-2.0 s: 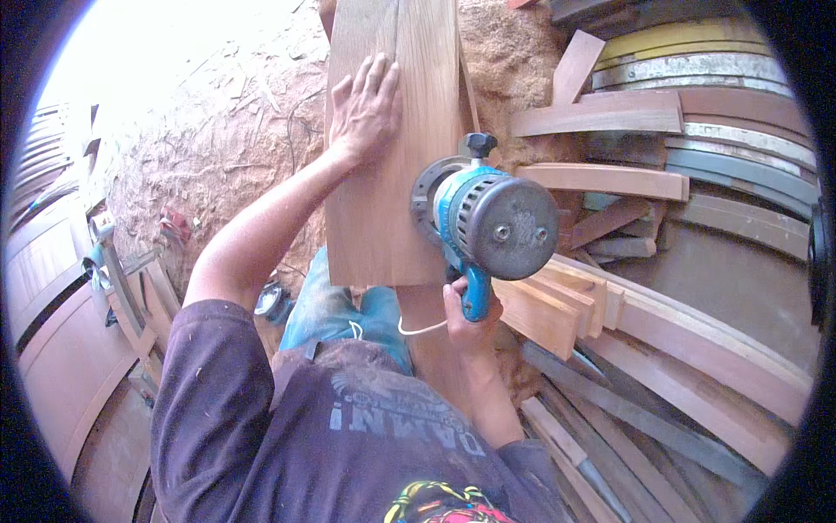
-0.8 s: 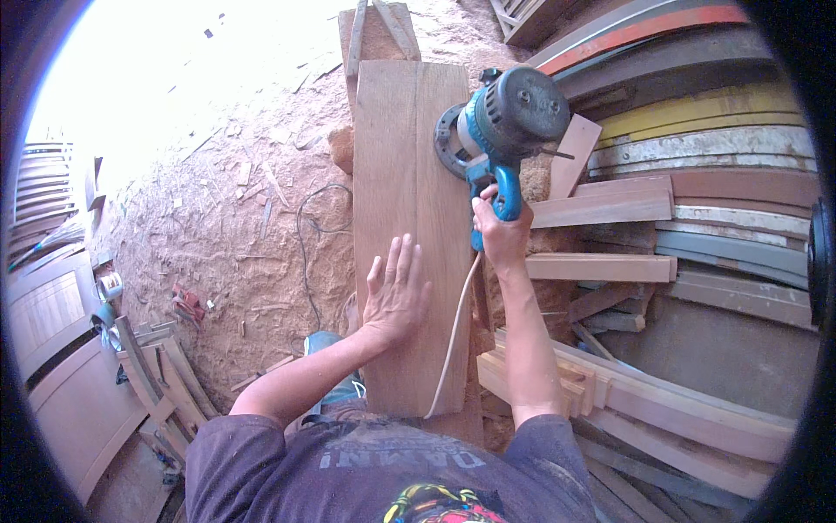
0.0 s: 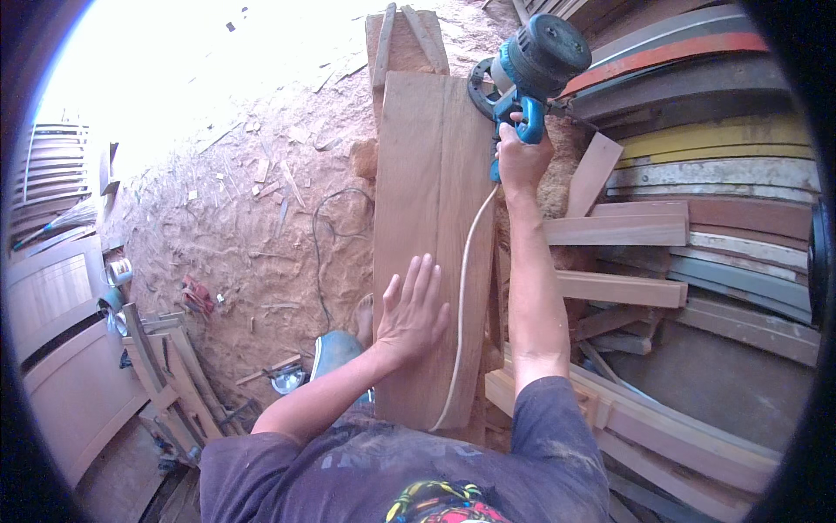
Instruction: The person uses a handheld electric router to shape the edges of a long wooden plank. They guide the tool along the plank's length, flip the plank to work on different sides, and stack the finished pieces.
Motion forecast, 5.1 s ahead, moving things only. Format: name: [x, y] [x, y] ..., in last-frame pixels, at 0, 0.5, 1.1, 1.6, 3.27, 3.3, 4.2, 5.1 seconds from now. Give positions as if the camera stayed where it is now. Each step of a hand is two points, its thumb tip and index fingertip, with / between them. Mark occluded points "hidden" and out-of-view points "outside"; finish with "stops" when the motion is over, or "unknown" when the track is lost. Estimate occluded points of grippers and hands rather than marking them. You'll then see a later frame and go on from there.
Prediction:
blue electric router: [526, 72] [553, 236] [484, 511] [472, 509] stops
wide light-brown wooden plank: [434, 238] [434, 238] [400, 253] [380, 223] [350, 257] [354, 259] [371, 236] [374, 230]
left hand: [443, 309]/[432, 269] [451, 300]/[440, 260] [400, 300]/[381, 250] [346, 327]/[340, 318] [321, 330]/[347, 321] [324, 331]/[354, 323] [313, 324]/[346, 323] [310, 326]/[304, 322]
right hand: [506, 127]/[512, 118] [538, 293]/[545, 282] outside outside outside outside outside outside

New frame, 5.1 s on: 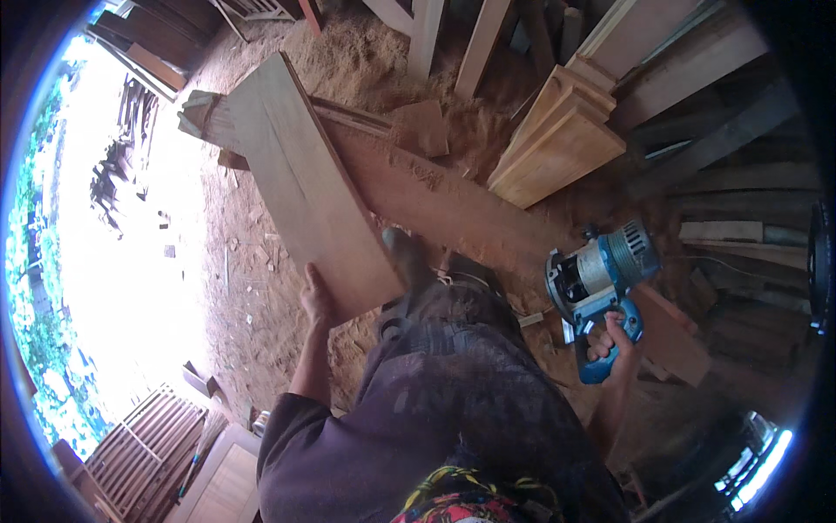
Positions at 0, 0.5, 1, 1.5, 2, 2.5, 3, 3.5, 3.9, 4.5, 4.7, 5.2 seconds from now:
blue electric router: [601, 275] [600, 281] [596, 300] [589, 324] [579, 350] [596, 344] [606, 298] [610, 269] [598, 258] stops
wide light-brown wooden plank: [311, 183] [303, 152] [389, 113] [438, 97] [484, 27] stops
narrow reddish wooden plank: [425, 37] [425, 37] [425, 37] [425, 37] [425, 37] [414, 31] [399, 32] [346, 61] [239, 127] [328, 156] stops
left hand: [307, 264]/[324, 276] [258, 202]/[267, 223] [348, 89]/[336, 113] [417, 52]/[414, 68] outside outside outside [315, 40]/[312, 30] [215, 213]/[193, 199] [352, 224]/[315, 199] [331, 171]/[285, 157] [359, 172]/[324, 167]
right hand: [612, 317]/[614, 314] [609, 322]/[607, 322] [588, 340]/[581, 349] [576, 365]/[569, 359] [564, 391]/[562, 390] [579, 379]/[576, 379] [602, 339]/[603, 345] [609, 317]/[608, 319] [617, 304]/[615, 301] [621, 298]/[621, 296] stops

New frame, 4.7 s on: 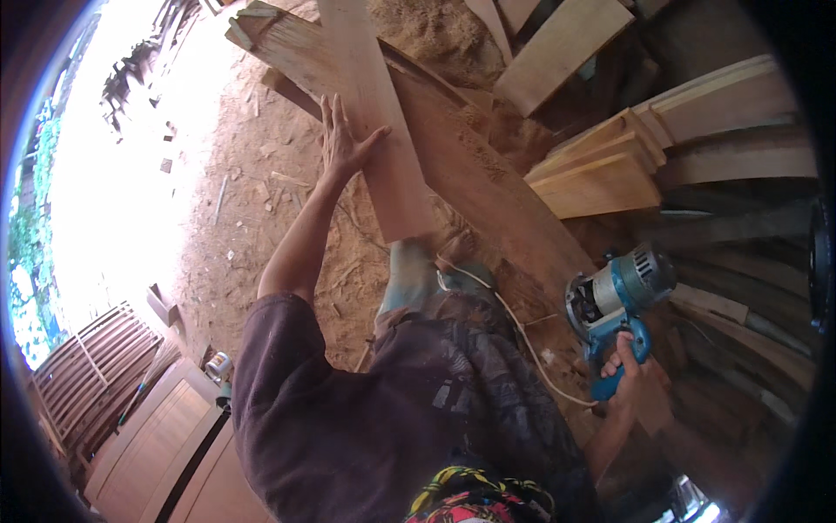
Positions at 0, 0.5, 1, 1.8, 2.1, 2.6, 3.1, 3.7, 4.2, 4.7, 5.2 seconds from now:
blue electric router: [619, 292] [617, 291] [614, 298] [614, 293] [571, 178] outside outside outside outside [331, 1] [377, 25]
narrow reddish wooden plank: [374, 118] [379, 115] [379, 99] [381, 92] [387, 88] [389, 87] [395, 84] [396, 87] stops
left hand: [381, 127]/[337, 96] [409, 137]/[373, 120] [425, 93]/[362, 84] [419, 89]/[361, 74] [336, 55]/[298, 60] [312, 47]/[284, 51] [317, 48]/[287, 48] [305, 30]/[279, 45] [302, 19]/[268, 38] [330, 34]/[289, 54] [372, 69]/[321, 82]
right hand: [624, 336]/[623, 335] [625, 338]/[622, 337] [615, 341]/[614, 336] [600, 344]/[607, 337] [578, 248]/[585, 235] outside outside [311, 8]/[313, 6] [325, 17]/[325, 14] [364, 41]/[363, 37] [414, 84]/[414, 78]

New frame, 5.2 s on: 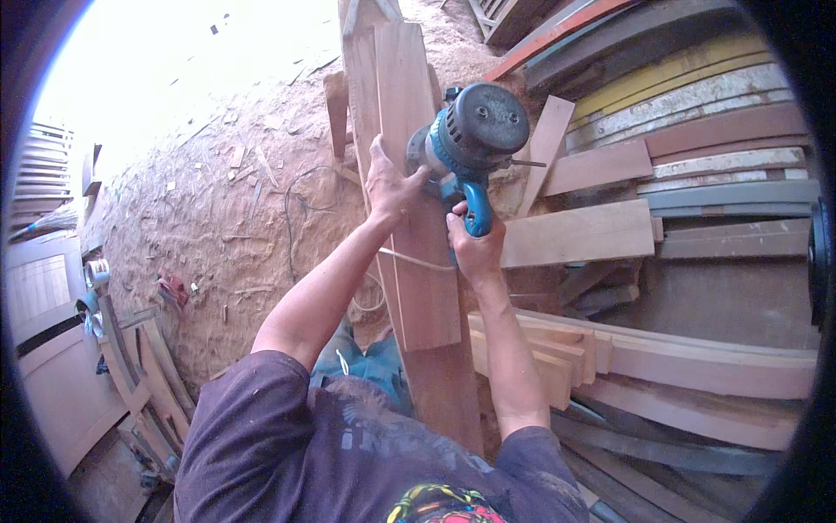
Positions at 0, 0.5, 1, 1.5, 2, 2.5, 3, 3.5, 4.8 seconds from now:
blue electric router: [470, 136] [480, 220] [483, 321] [483, 309] [491, 140] [453, 12] [446, 12] [448, 25] [471, 178]
left hand: [427, 168]/[375, 136] [434, 246]/[381, 205] [438, 332]/[394, 288] [426, 317]/[382, 267] [404, 82]/[374, 62] [399, 77]/[379, 59] [415, 42]/[372, 48] [413, 61]/[370, 48] [426, 207]/[378, 172]
right hand: [451, 217]/[455, 212] [458, 296]/[462, 296] [460, 381]/[464, 380] [463, 374]/[469, 365] [471, 203]/[476, 197] [445, 53]/[449, 53] [434, 60]/[437, 61] [437, 84]/[439, 83] [455, 258]/[458, 258]

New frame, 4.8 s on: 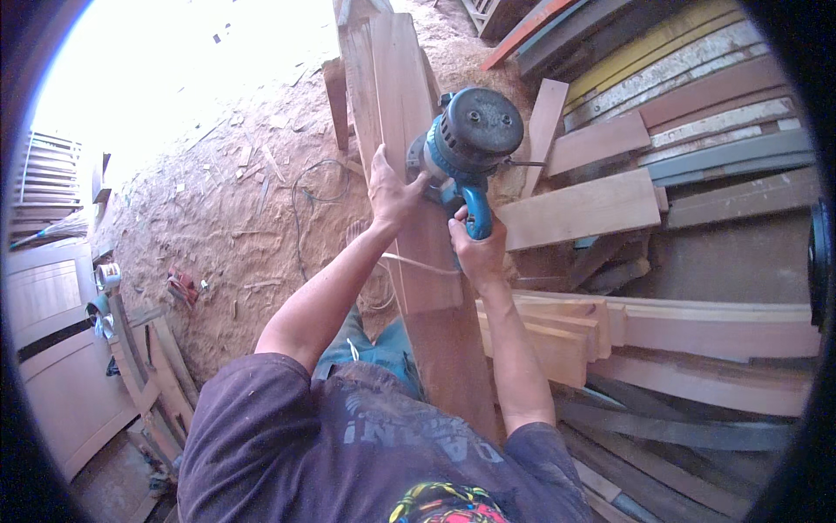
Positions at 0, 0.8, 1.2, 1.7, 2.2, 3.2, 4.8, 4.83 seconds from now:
blue electric router: [465, 141] [482, 314] [495, 325] [492, 317] [492, 306] [492, 277] [487, 232] [486, 232]
left hand: [425, 175]/[377, 145] [438, 317]/[394, 275] [408, 203]/[375, 176] [410, 205]/[380, 179] [410, 209]/[382, 182] [408, 215]/[383, 187] [389, 112]/[370, 97] [389, 113]/[371, 98]
right hand: [455, 220]/[458, 220] [464, 375]/[469, 374] [470, 383]/[475, 383] [468, 377]/[473, 374] [468, 366]/[474, 362] [468, 343]/[474, 340] [462, 300]/[468, 300] [462, 300]/[468, 299]

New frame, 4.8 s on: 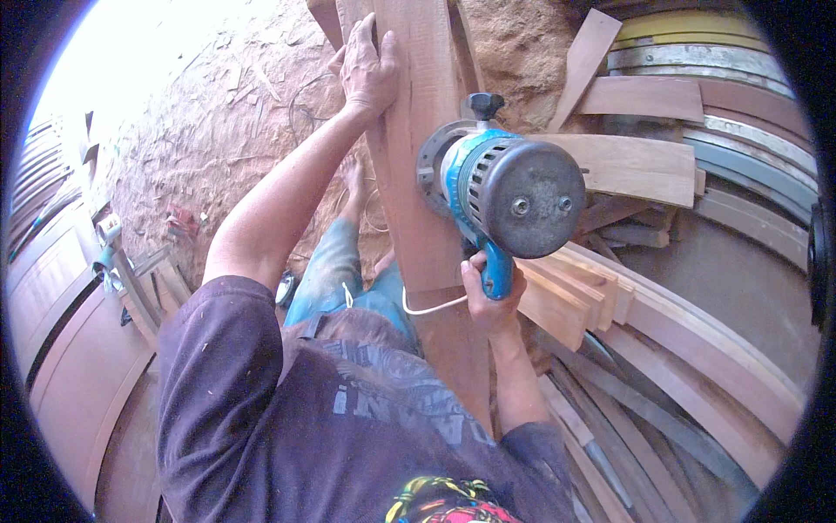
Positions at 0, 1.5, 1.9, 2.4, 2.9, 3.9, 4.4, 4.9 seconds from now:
blue electric router: [503, 192] [503, 76] [496, 41] [486, 3] outside outside outside outside
left hand: [393, 37]/[369, 17] [395, 47]/[376, 23] [394, 49]/[376, 25] [394, 51]/[375, 27] [396, 53]/[374, 28] [399, 58]/[375, 29] stops
right hand: [466, 266]/[472, 268] [466, 159]/[475, 157] [469, 125]/[475, 121] [463, 88]/[468, 84] [457, 49]/[463, 44] outside outside outside

